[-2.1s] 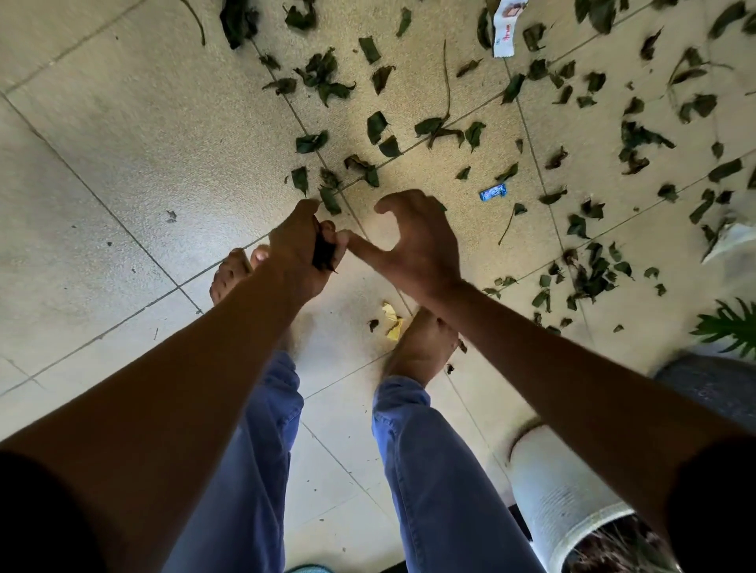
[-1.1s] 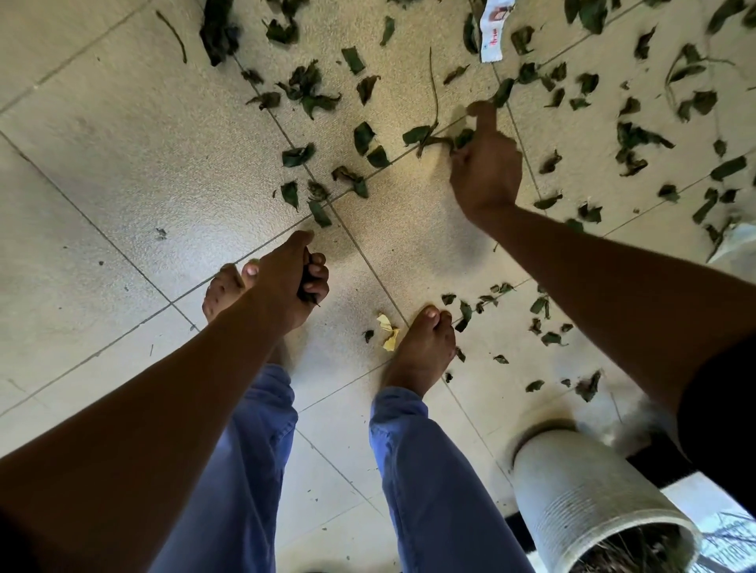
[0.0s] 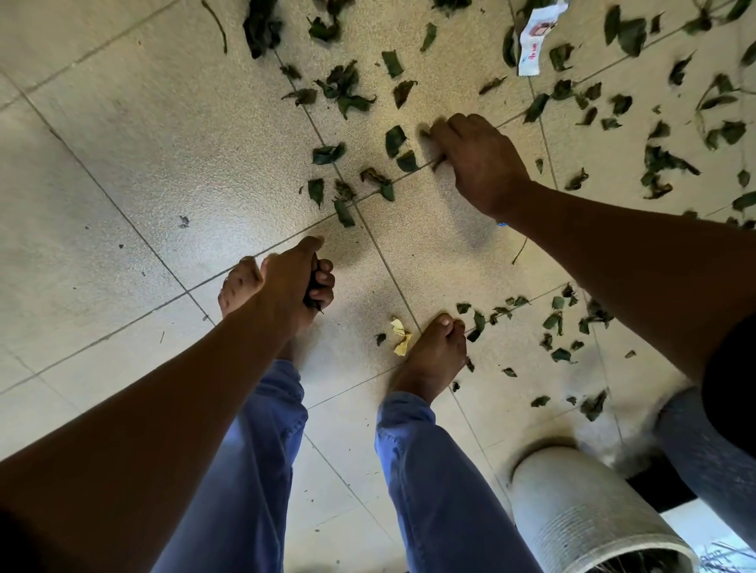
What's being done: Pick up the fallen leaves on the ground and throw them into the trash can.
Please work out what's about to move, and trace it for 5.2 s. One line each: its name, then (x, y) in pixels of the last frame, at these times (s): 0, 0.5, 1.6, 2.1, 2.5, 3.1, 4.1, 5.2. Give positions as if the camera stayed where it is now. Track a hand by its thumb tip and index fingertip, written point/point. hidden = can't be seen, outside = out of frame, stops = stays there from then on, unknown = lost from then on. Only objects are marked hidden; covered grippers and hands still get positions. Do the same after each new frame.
bunch of dark green leaves: (314, 282) (324, 272) (333, 297) (313, 294) (295, 292) (278, 280) (263, 281) (267, 277)
left hand: (325, 243)/(310, 262) (333, 225)/(319, 251) (343, 256)/(357, 269) (307, 255)/(307, 267) (304, 254)/(296, 273) (289, 241)/(277, 259) (275, 238)/(260, 256) (274, 241)/(286, 247)
right hand: (466, 159)/(440, 130) (419, 181)/(425, 169) (350, 292)/(340, 290) (334, 291)/(316, 272) (373, 189)/(417, 116) (389, 184)/(375, 178) (337, 236)/(308, 182) (273, 258)/(259, 264)

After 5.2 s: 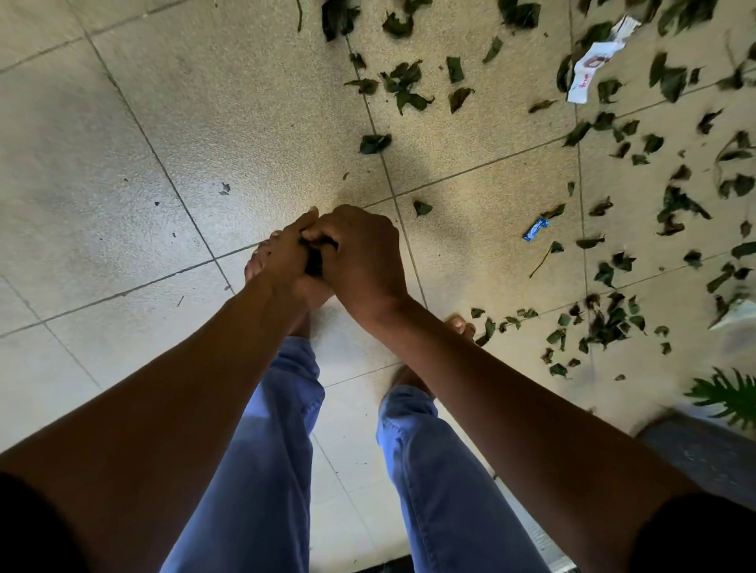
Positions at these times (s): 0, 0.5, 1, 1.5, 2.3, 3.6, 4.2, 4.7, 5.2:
bunch of dark green leaves: (314, 254) (305, 250) (323, 241) (309, 237) (304, 223) (284, 214) (281, 228) (293, 227) (290, 233)
clump of curled leaves: (404, 85) (404, 85) (404, 85) (404, 85) (404, 85) (402, 76) (405, 86) (477, 74) (452, 76)
left hand: (321, 221)/(336, 228) (307, 219)/(309, 233) (329, 214)/(333, 224) (310, 213)/(307, 219) (308, 194)/(303, 203) (291, 180)/(282, 192) (289, 193)/(282, 206) (302, 194)/(293, 206) (297, 199)/(289, 211)
right hand: (327, 235)/(313, 239) (313, 269)/(306, 256) (334, 244)/(330, 244) (368, 235)/(414, 212) (384, 154)/(379, 115) (406, 91)/(404, 66) (434, 116)/(414, 102) (476, 77)/(469, 54) (461, 101)/(449, 90)

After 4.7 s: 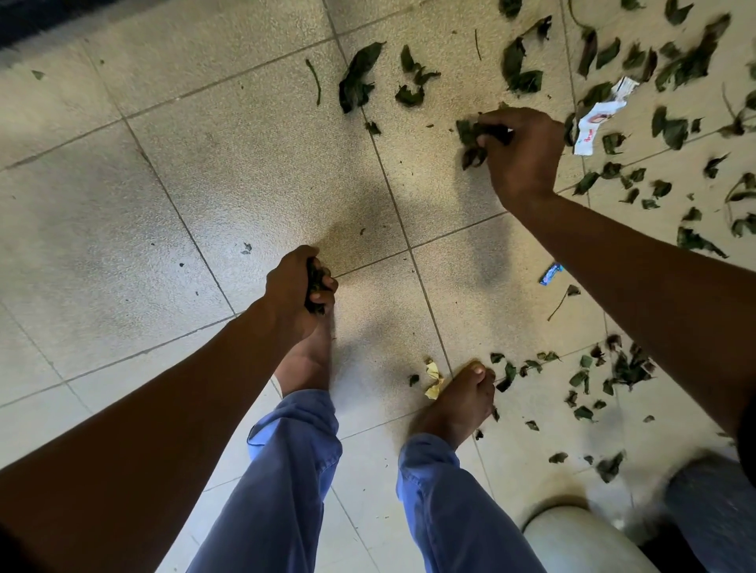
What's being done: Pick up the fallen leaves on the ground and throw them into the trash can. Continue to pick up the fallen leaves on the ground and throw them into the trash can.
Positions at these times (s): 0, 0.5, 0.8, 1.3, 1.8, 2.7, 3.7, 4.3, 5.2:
bunch of dark green leaves: (314, 285) (311, 290) (308, 281) (346, 277) (36, 269) hidden outside hidden hidden
clump of curled leaves: (487, 136) (462, 136) (460, 164) (385, 262) (81, 216) hidden outside hidden hidden
left hand: (322, 253)/(314, 267) (317, 257)/(311, 272) (315, 250)/(307, 264) (346, 233)/(355, 252) unknown
right hand: (486, 140)/(479, 120) (472, 159)/(460, 149) (480, 168)/(467, 163) (359, 287)/(350, 257) unknown

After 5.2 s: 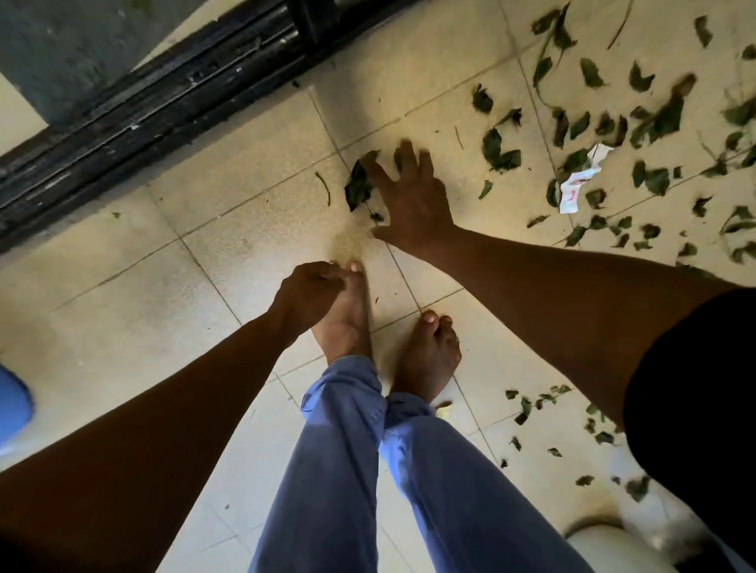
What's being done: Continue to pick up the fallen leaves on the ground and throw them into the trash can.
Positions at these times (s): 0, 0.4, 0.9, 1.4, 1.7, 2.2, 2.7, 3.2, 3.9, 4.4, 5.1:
handful of dark green leaves: (359, 183) (369, 195) (378, 229) (360, 256) (350, 255) (339, 261) (329, 266) (286, 282) (285, 281) (287, 285) (276, 295)
curved green stem: (325, 188) (325, 188) (325, 188) (325, 188) (325, 188) (325, 188) (325, 188) (313, 191) (322, 202) (314, 210) hidden
left hand: (340, 280)/(351, 285) (326, 298)/(330, 302) (343, 269)/(350, 277) (335, 208)/(381, 228) (352, 213)/(381, 220) unknown
right hand: (372, 232)/(374, 156) (397, 212)/(372, 187) (402, 218)/(397, 217) (365, 256)/(359, 246) (351, 251)/(345, 253) (350, 244)/(343, 215) (343, 197)/(324, 188) (322, 198)/(324, 190) (342, 213)/(340, 205) (323, 226)/(324, 227) (346, 266)/(322, 248)

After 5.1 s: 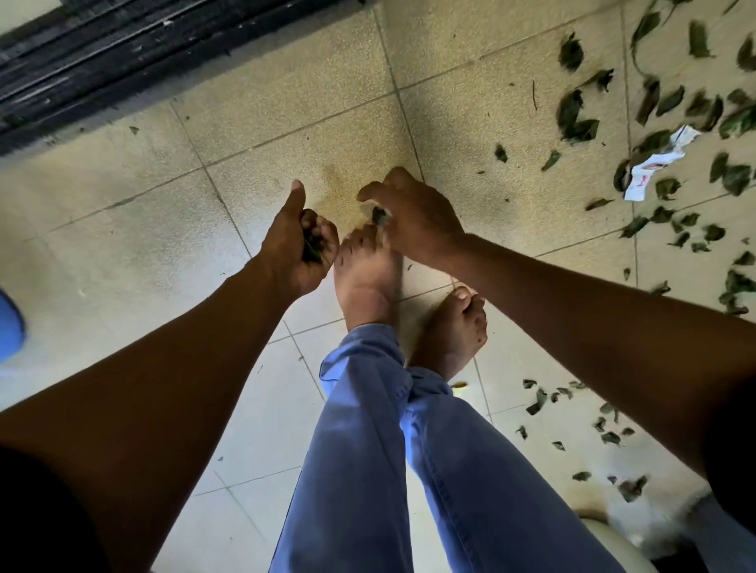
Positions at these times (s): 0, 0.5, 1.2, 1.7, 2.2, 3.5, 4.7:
handful of dark green leaves: (312, 243) (302, 247) (477, 166) (463, 169) (468, 181) (452, 182) (450, 193)
small cluster of green leaves: (575, 118) (575, 118) (575, 118) (574, 113) (577, 130) (449, 182) hidden
left hand: (299, 184)/(303, 226) (307, 197)/(304, 234) (474, 83)/(482, 134) (488, 116)/(469, 152) (497, 141)/(478, 161) (462, 155)/(466, 157) (469, 138)/(468, 168)
right hand: (390, 223)/(366, 199) (393, 211)/(383, 209) (528, 153)/(486, 147) (552, 176)/(584, 80) (595, 153)/(582, 140) (521, 166)/(503, 161) (526, 164)/(524, 155)

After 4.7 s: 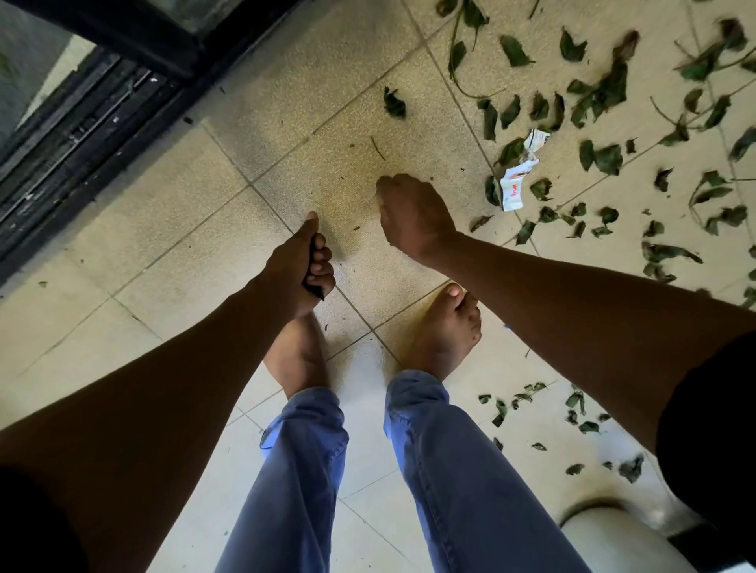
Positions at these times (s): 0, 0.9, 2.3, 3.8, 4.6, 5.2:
handful of dark green leaves: (313, 269) (341, 263) (371, 302) (358, 308) (389, 296) (365, 320)
crumpled dark leaf: (395, 104) (350, 254) hidden hidden hidden hidden
left hand: (317, 213)/(318, 245) (342, 199)/(356, 232) (392, 233)/(374, 276) (384, 239)/(364, 280) (402, 249)/(416, 262) (381, 289)/(377, 293)
right hand: (392, 210)/(387, 202) (360, 257)/(346, 248) (509, 236)/(513, 241) (547, 196)/(544, 188) (385, 274)/(394, 265) (392, 334)/(380, 302)

